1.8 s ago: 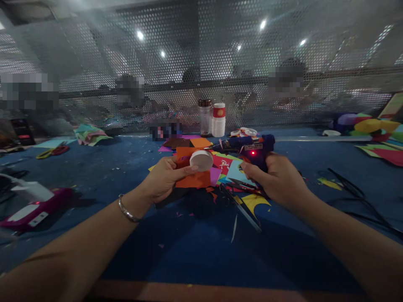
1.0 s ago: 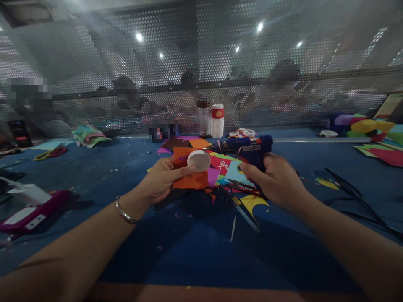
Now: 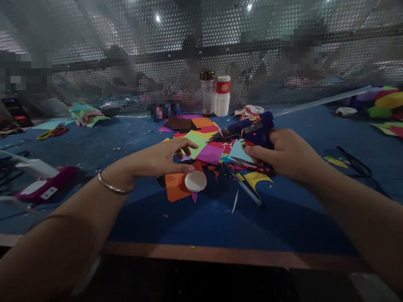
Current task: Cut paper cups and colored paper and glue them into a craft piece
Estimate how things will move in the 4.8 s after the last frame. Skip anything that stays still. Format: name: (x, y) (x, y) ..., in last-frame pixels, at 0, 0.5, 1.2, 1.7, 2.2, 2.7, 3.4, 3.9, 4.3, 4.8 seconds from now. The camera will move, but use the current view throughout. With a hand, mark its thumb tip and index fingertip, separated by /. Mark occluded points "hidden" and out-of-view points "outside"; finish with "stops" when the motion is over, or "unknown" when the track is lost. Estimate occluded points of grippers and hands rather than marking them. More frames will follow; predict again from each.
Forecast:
blue hot glue gun: (251, 131) (259, 151) (243, 165) (239, 165) (238, 164) (239, 165) (239, 168) (241, 171) (241, 170) (245, 165)
left hand: (196, 171)/(197, 152) (198, 197)/(201, 176) (197, 193)/(201, 178) stops
right hand: (244, 150)/(258, 159) (254, 169)/(269, 180) (241, 178)/(261, 185) (238, 178)/(255, 184) (238, 176)/(253, 183) (238, 177)/(256, 184) (242, 181)/(260, 187) (243, 181)/(259, 188) (244, 183)/(259, 189) (244, 178)/(263, 185)

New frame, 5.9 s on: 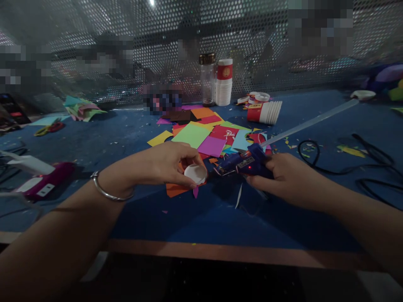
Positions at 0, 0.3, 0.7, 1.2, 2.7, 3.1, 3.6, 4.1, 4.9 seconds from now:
blue hot glue gun: (246, 162) (245, 163) (246, 164) (246, 165) (247, 164) (246, 162) (245, 157) (242, 155) (235, 148)
left hand: (199, 187)/(202, 174) (200, 188)/(203, 174) (199, 187)/(203, 173) (198, 185)/(202, 172) (200, 188)/(202, 173) (199, 187)/(201, 173) (199, 186)/(201, 173) (198, 186)/(196, 172) (197, 186)/(192, 163)
right hand: (246, 177)/(267, 185) (248, 176)/(264, 185) (248, 176)/(268, 185) (248, 179)/(265, 190) (248, 176)/(268, 186) (249, 174)/(270, 183) (246, 169)/(267, 177) (244, 167)/(263, 173) (240, 160)/(256, 167)

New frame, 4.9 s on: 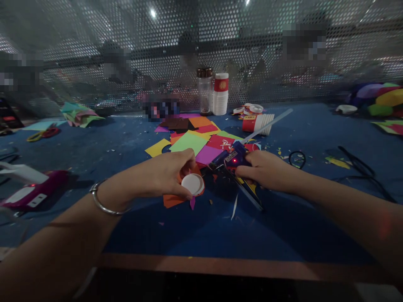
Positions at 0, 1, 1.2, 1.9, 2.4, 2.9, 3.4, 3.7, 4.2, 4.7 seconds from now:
blue hot glue gun: (230, 159) (224, 158) (225, 157) (236, 159) (238, 163) (248, 150) (252, 144) (252, 143) (254, 141) (257, 138)
cut paper cup on orange paper (craft piece): (189, 185) (188, 185) (189, 186) (188, 186) (189, 186) (189, 186) (187, 186) (187, 185) (186, 186) (191, 166)
left hand: (194, 196)/(190, 173) (194, 196)/(189, 173) (195, 197)/(189, 172) (196, 197)/(189, 174) (195, 198)/(189, 173) (195, 199)/(188, 174) (191, 167)/(188, 164) (195, 170)/(196, 162) (193, 165)/(192, 167) (187, 152)/(176, 146)
right hand: (235, 170)/(251, 178) (228, 170)/(241, 179) (229, 170)/(241, 176) (234, 176)/(255, 176) (237, 180)/(259, 181) (241, 166)/(268, 170) (243, 158)/(261, 164) stops

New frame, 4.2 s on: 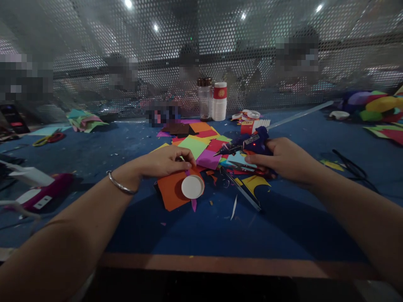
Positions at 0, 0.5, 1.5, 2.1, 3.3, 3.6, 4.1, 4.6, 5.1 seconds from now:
blue hot glue gun: (251, 144) (253, 142) (259, 136) (309, 207) (305, 244) (309, 241) (310, 241) (310, 242) (304, 244)
cut paper cup on orange paper (craft piece): (187, 187) (192, 168) (223, 211) stops
left hand: (194, 167)/(193, 170) (188, 155)/(177, 150) (210, 195)/(207, 187) (219, 213)/(209, 202) (227, 236)/(231, 177) (222, 226)/(231, 180) (216, 221)/(232, 183) (211, 216)/(230, 184) (219, 213)/(228, 207)

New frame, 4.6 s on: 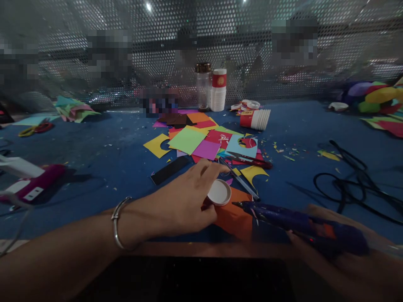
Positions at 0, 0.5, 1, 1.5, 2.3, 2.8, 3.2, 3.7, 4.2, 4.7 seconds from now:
blue hot glue gun: (307, 227) (301, 230) (284, 231) (273, 236) (281, 238) (285, 236) (289, 232) (290, 220) (291, 208) (287, 198)
left hand: (211, 205)/(229, 173) (218, 202)/(228, 196) (218, 202)/(226, 188) (219, 201)/(227, 185) (220, 201)/(226, 187) stops
right hand: (303, 227)/(294, 241) (295, 229)/(291, 238) (281, 232)/(274, 231) (277, 234)/(271, 234) (288, 237)/(278, 235) (297, 238)/(283, 237) (295, 230)/(289, 237) (291, 220)/(292, 229) (292, 218)/(287, 231) (288, 208)/(286, 222)

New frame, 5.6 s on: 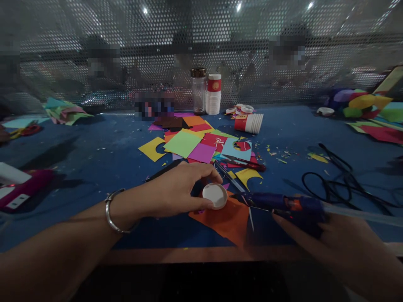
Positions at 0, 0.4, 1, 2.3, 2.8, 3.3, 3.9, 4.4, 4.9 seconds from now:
blue hot glue gun: (288, 207) (286, 237) (265, 246) (278, 241) (283, 226) (283, 215) (282, 203) (298, 188) (297, 145)
right hand: (286, 219)/(276, 225) (280, 239)/(274, 242) (281, 239)/(263, 242) (295, 240)/(275, 240) (285, 225)/(290, 241) unknown

